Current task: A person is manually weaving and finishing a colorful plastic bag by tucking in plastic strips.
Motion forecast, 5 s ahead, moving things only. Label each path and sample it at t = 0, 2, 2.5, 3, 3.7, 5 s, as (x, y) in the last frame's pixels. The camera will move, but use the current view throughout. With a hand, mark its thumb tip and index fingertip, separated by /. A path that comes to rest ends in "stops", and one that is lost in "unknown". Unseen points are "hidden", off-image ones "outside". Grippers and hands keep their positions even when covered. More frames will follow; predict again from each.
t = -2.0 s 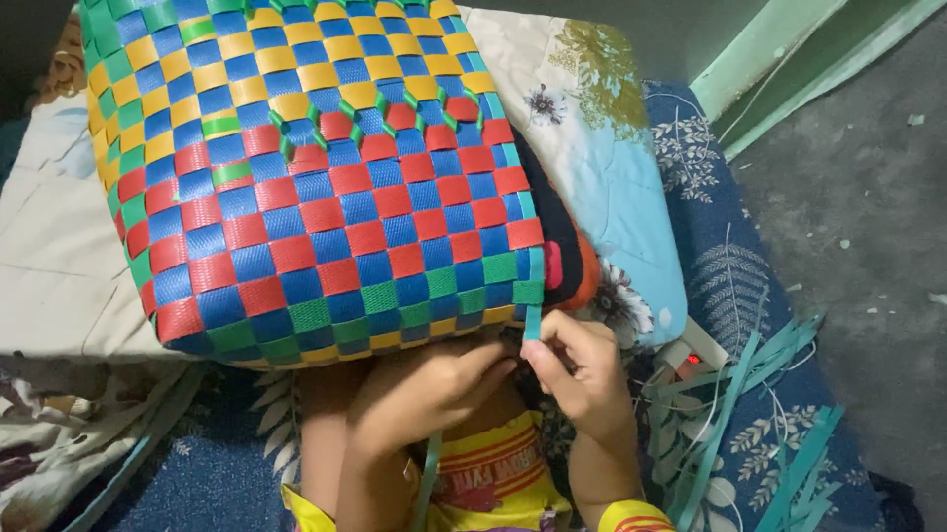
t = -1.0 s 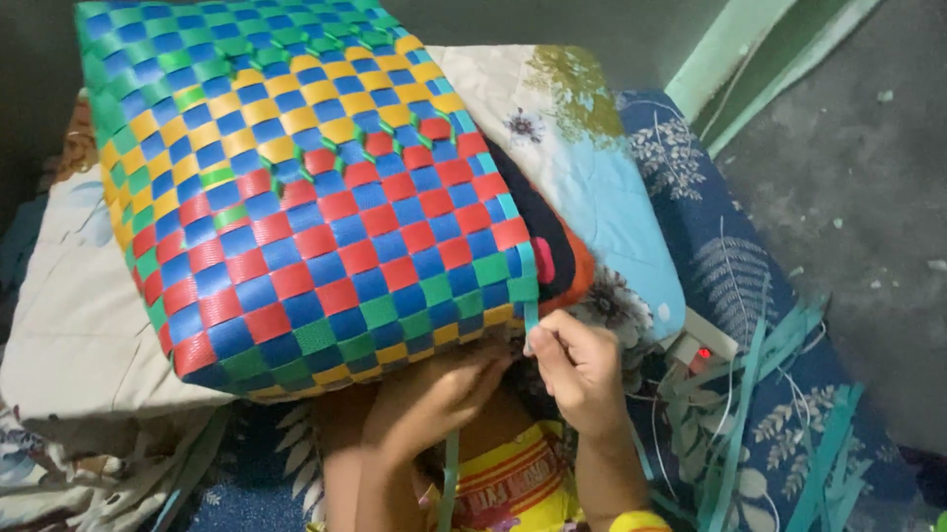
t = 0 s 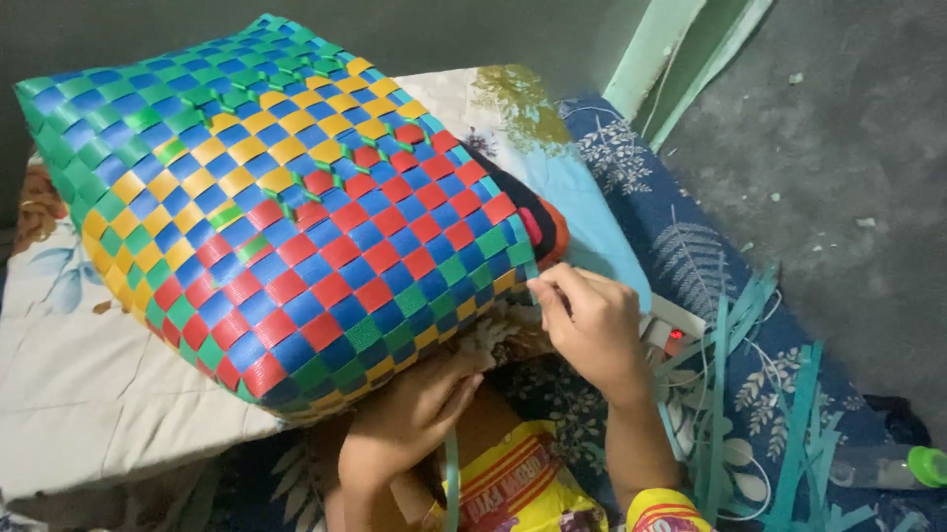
long teal plastic strip: (451, 473) hidden (432, 469) (448, 488) outside (587, 426)
right hand: (536, 283)/(544, 292) (430, 520)/(420, 523) (523, 404)/(512, 398) (490, 453)/(479, 439) (532, 468)/(507, 404) (556, 339)/(550, 352)

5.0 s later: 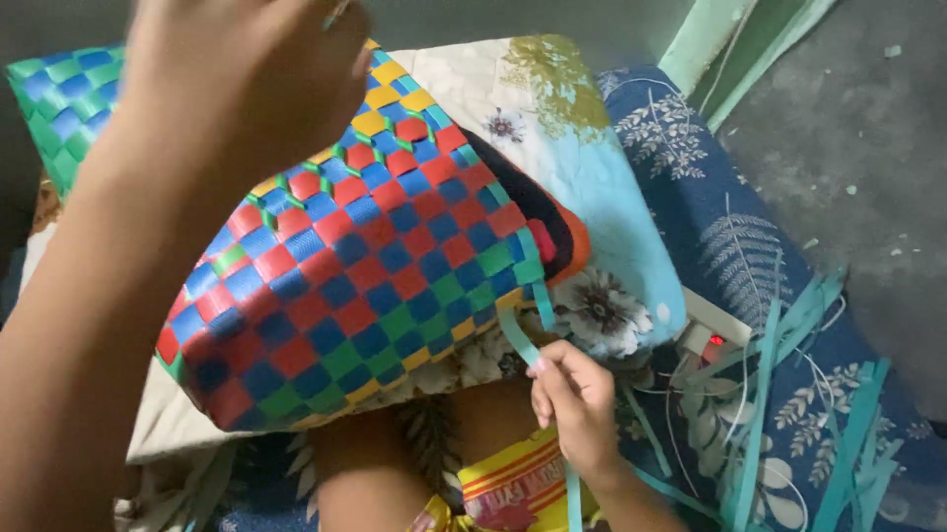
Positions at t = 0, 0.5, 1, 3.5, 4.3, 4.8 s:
multicolored woven plastic bag: (296, 214) (301, 214) (305, 212) (349, 195) (321, 198) (308, 213)
long teal plastic strip: (568, 465) (573, 455) (548, 345) (458, 461) (462, 461) (445, 465)
right hand: (544, 362)/(536, 376) (534, 344)/(518, 354) (555, 359)/(543, 377) (525, 320)/(514, 367) (506, 337)/(490, 343) (513, 332)/(493, 351)

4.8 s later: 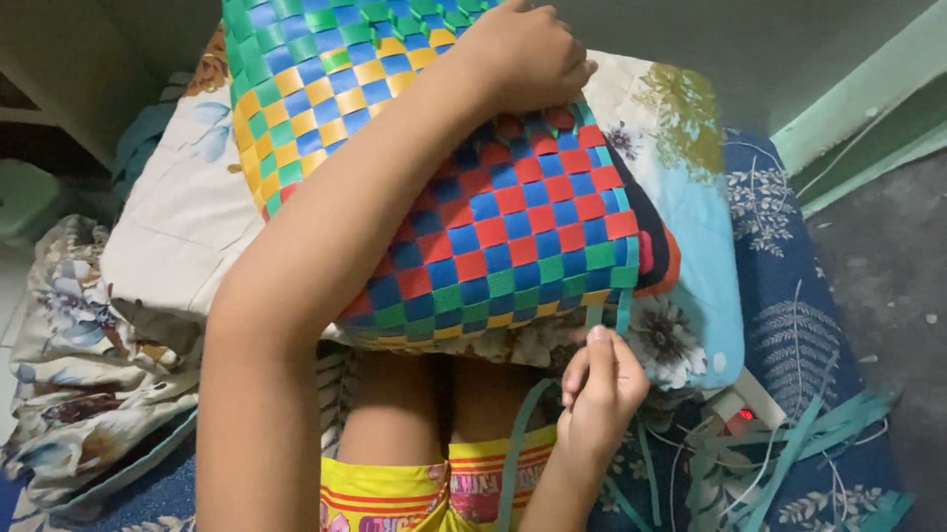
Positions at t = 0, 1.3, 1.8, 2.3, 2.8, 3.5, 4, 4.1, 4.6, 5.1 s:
multicolored woven plastic bag: (436, 163) (430, 161) (426, 164) (421, 164) (426, 159) (411, 151) (414, 158) (416, 165) (415, 163) (425, 150)
long teal plastic strip: (519, 426) (539, 430) (531, 421) (555, 423) (562, 398) (580, 355) (552, 382) (545, 374) (535, 376) (557, 380)
right hand: (607, 332)/(580, 344) (597, 337)/(580, 344) (595, 322)/(582, 320) (586, 329)/(584, 317) (689, 346)/(726, 332) (643, 251)/(664, 254) (614, 278)/(660, 284) (616, 295)/(668, 288) (619, 304)/(619, 279) (618, 296)/(624, 274)

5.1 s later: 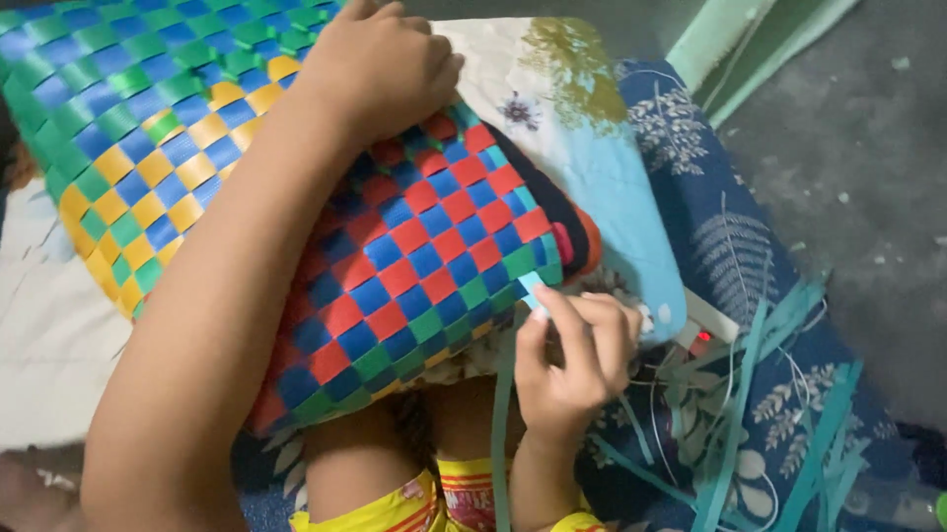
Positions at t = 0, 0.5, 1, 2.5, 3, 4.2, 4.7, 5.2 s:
multicolored woven plastic bag: (289, 192) (291, 192) (276, 200) (280, 199) (277, 195) (264, 201) stops
long teal plastic strip: (502, 411) (508, 417) (495, 428) (496, 385) (486, 385) (482, 369) (480, 378) (476, 366)
left hand: (455, 52)/(427, 62) (450, 51)/(420, 64) (446, 55)/(420, 63) (441, 56)/(411, 63) stops
right hand: (539, 310)/(537, 288) (535, 310)/(529, 289) (497, 319)/(541, 276) (513, 277)/(507, 211) (484, 240)/(509, 241) (481, 214)/(482, 166) (476, 222)/(479, 176) (457, 245)/(480, 186)

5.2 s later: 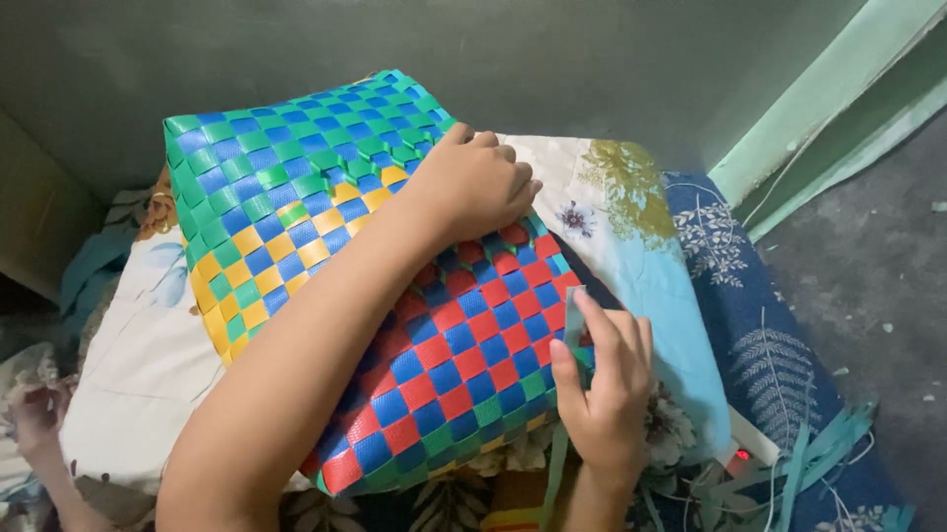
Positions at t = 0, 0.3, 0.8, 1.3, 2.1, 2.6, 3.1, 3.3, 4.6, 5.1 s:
long teal plastic strip: (558, 451) (549, 453) (551, 454) (554, 472) (572, 334) (574, 318) (575, 335) (574, 332) (555, 486) (568, 499)
right hand: (552, 342)/(579, 297) (552, 340)/(558, 304) (560, 347)/(566, 335) (567, 348)/(567, 327) (575, 346)/(577, 319) (574, 350)/(577, 321) (586, 354)/(583, 336) (583, 355)/(579, 330) (568, 366)/(572, 341) (524, 405)/(572, 327)

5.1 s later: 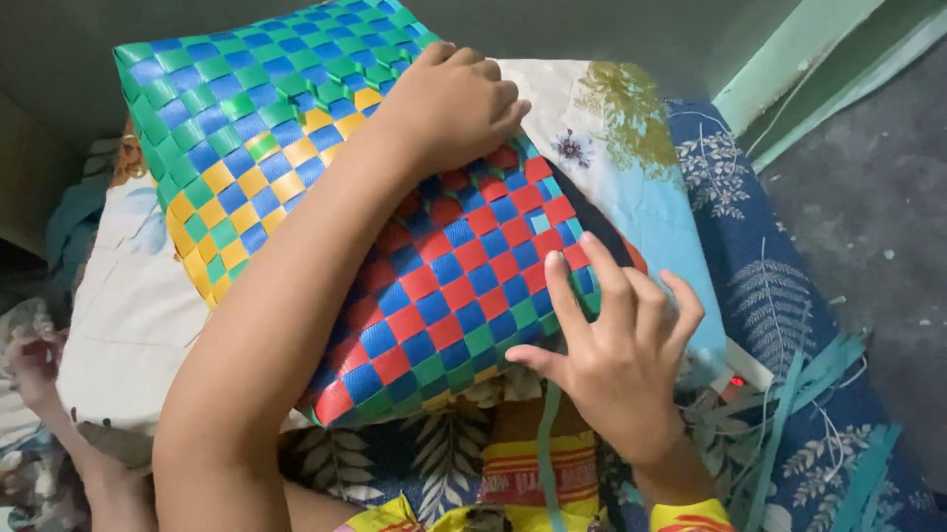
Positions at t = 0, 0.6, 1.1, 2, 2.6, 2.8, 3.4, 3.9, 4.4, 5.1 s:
long teal plastic strip: (546, 429) (548, 386) (544, 368) (570, 366) stops
right hand: (501, 337)/(554, 256) (533, 253)/(537, 209) (529, 237)/(541, 215) (551, 200)/(573, 187) (549, 221)/(553, 188) (541, 219)/(539, 184) (549, 223)/(542, 211) (540, 229)/(534, 216) (544, 217)/(530, 199) (549, 216)/(543, 205)

